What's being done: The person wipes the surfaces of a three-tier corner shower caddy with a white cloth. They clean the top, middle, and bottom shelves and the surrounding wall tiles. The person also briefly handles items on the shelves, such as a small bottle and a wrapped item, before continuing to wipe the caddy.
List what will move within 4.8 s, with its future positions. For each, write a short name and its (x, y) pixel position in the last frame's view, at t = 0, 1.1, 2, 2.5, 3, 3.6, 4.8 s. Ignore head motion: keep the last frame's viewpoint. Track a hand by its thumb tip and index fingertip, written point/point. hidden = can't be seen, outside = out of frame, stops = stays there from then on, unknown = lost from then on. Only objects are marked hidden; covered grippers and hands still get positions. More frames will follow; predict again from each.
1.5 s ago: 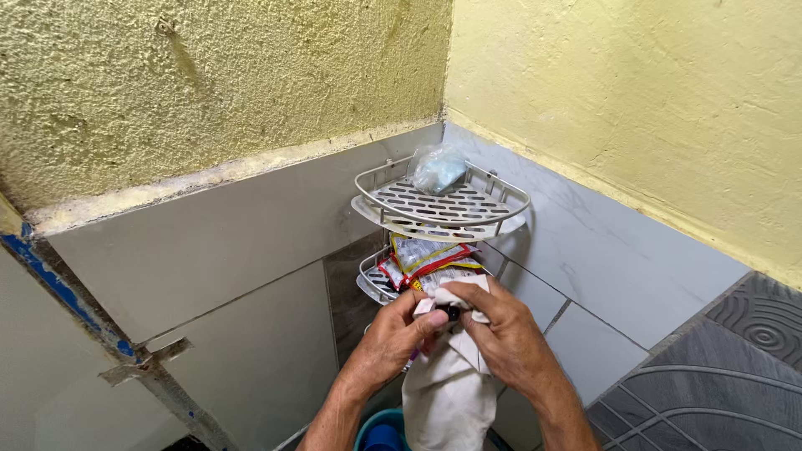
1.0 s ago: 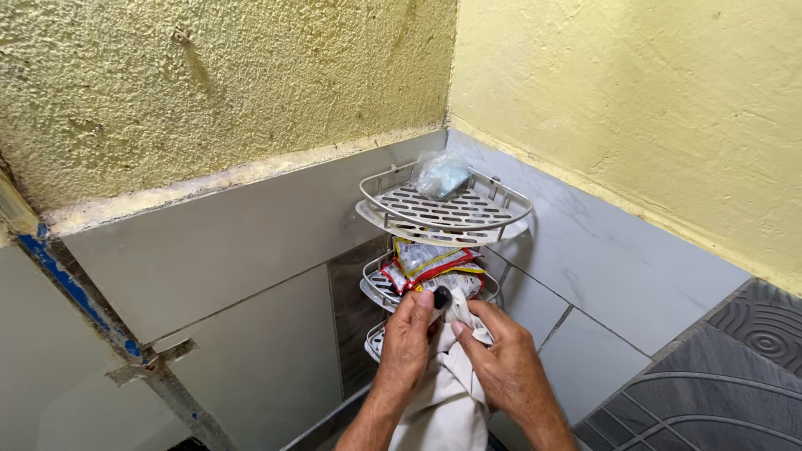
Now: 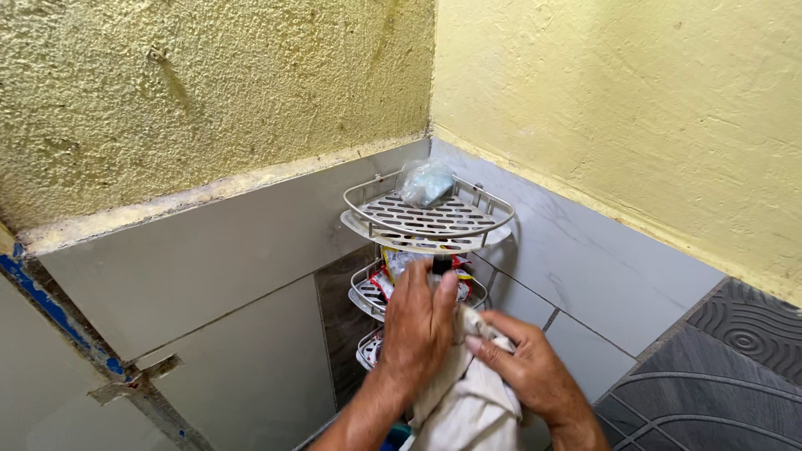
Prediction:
white cloth: (466, 395) (511, 347) (504, 349) (496, 350) stops
small clear bottle with black cap: (440, 272) (463, 189) (463, 189) (463, 189) (463, 189) (463, 189) hidden
light blue item wrapped in clear plastic: (426, 184) hidden (433, 177) (434, 177) (432, 177) (433, 193) (493, 198)
left hand: (451, 276)/(438, 266) (431, 172)/(428, 157) (423, 185)/(407, 165) (424, 187)/(415, 173) (419, 181)/(413, 166) (431, 198)/(416, 192) (487, 213)/(478, 187)
right hand: (472, 341)/(459, 325) (526, 291)/(522, 274) (514, 293)/(509, 276) (502, 300)/(497, 280) (504, 301)/(500, 282) stops

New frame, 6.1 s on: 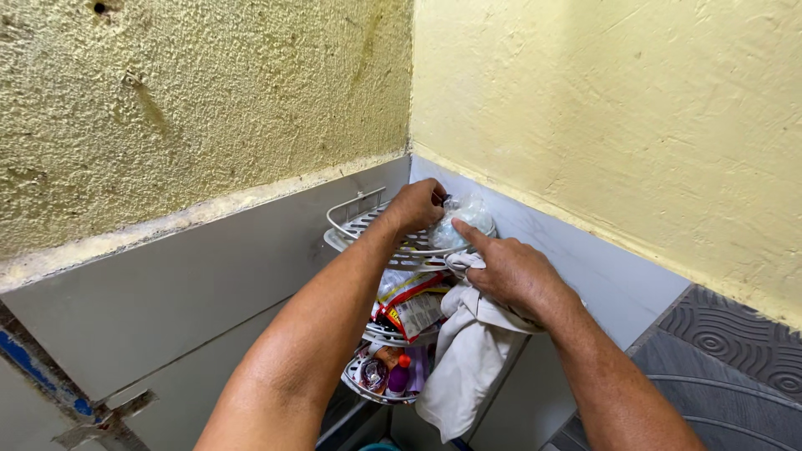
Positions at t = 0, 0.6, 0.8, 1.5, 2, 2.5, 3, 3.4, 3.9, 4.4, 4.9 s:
white cloth: (474, 345) (466, 342) (464, 337) (469, 354) (486, 376) (443, 410) (446, 418) (444, 425) (432, 430) (431, 427) (444, 431)
small clear bottle with black cap: (440, 202) (426, 212) (429, 223) (426, 233) stops
purple bottle with orange cap: (400, 375) (400, 375) (400, 375) (400, 375) (400, 375) (400, 375) (402, 362) (401, 364) (379, 372) (408, 382) (401, 362)
left hand: (441, 209)/(441, 194) (431, 213)/(416, 199) (432, 228)/(420, 214) (404, 211)/(394, 190) (338, 292)/(341, 295) (393, 382)/(386, 371) (409, 376)/(404, 357) (412, 374)/(403, 356) (391, 376)/(383, 356) (421, 392)/(414, 370) (408, 367)/(402, 350)
right hand: (476, 275)/(457, 219) (474, 275)/(457, 219) (475, 276)/(457, 219) (494, 290)/(499, 218) (502, 321)/(515, 272) (462, 365)/(472, 345) (460, 380)/(471, 363) (458, 385)/(469, 369) (444, 385)/(451, 366) (428, 379)/(431, 357) (454, 386)/(458, 367)

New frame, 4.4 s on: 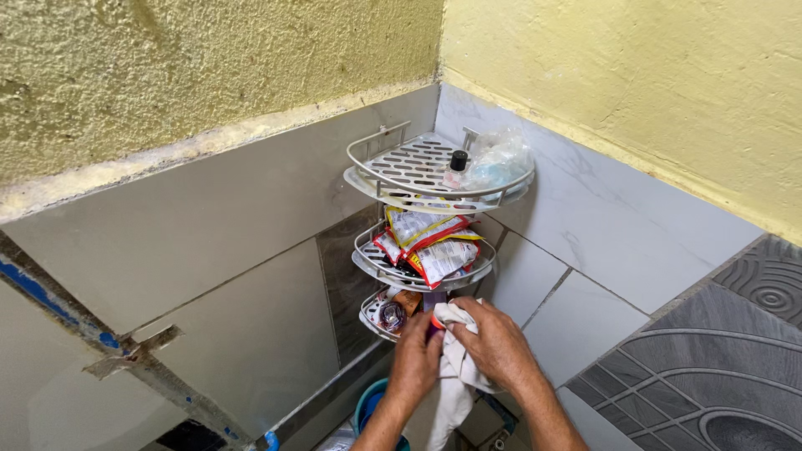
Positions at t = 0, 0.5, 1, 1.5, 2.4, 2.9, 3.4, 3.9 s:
white cloth: (454, 370) (466, 372) (452, 373) (407, 379) (395, 381) (391, 380) (396, 384) (393, 375)
purple bottle with orange cap: (434, 327) (420, 303) (419, 312) stops
orange and white tube: (409, 301) (409, 301) (409, 301) (409, 301) (409, 301) (409, 301) (383, 290) (360, 294)
left hand: (441, 334)/(434, 312) (425, 307)/(418, 290) (409, 320)/(410, 305) (387, 296)/(387, 291) (411, 316)/(414, 295) (415, 296)/(417, 282) (399, 302)/(386, 289) (374, 311)/(356, 306)
right hand: (452, 323)/(455, 301) (478, 330)/(482, 311) (456, 331)/(461, 313) (413, 345)/(426, 312) (390, 350)/(400, 334) (390, 351)/(403, 333) (390, 348)/(405, 330) (387, 349)/(399, 326)

